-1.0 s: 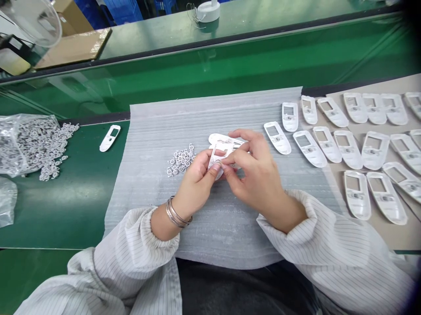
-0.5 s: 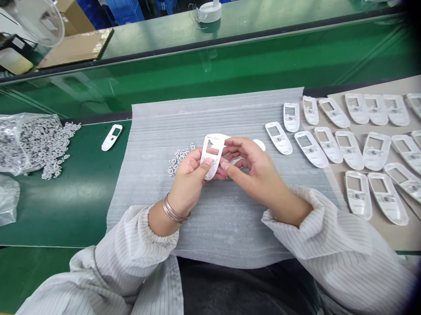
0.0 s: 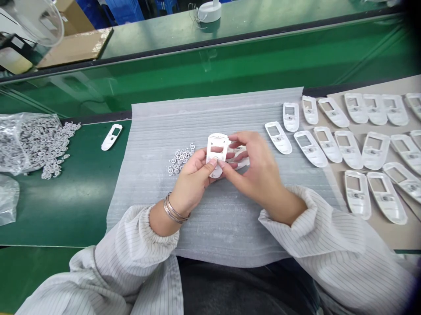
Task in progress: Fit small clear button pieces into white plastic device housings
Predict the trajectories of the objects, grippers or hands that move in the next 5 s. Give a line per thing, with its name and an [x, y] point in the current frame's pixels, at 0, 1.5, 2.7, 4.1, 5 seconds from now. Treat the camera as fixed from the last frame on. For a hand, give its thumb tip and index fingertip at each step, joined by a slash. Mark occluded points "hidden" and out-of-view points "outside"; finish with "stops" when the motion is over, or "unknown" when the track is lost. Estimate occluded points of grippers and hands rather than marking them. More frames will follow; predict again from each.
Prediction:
small clear button piece: hidden [226, 157] [215, 160] [215, 166] [216, 166]
left hand: [221, 158]/[223, 150] [209, 152]/[220, 148] [219, 156]/[224, 148] [220, 163]/[226, 153] [222, 162]/[224, 152]
right hand: [222, 162]/[224, 141] [223, 158]/[216, 152] [225, 162]/[215, 152] [223, 167]/[209, 154] [219, 167]/[210, 150]

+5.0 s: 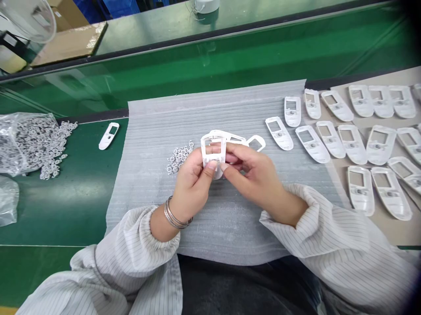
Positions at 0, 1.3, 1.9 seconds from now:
white plastic device housing: [214, 157] [226, 157] [297, 104]
left hand: [221, 160]/[224, 150] [219, 164]/[233, 146] [216, 156]/[218, 154]
right hand: [218, 165]/[208, 147] [220, 162]/[218, 143] [291, 105]/[297, 94]

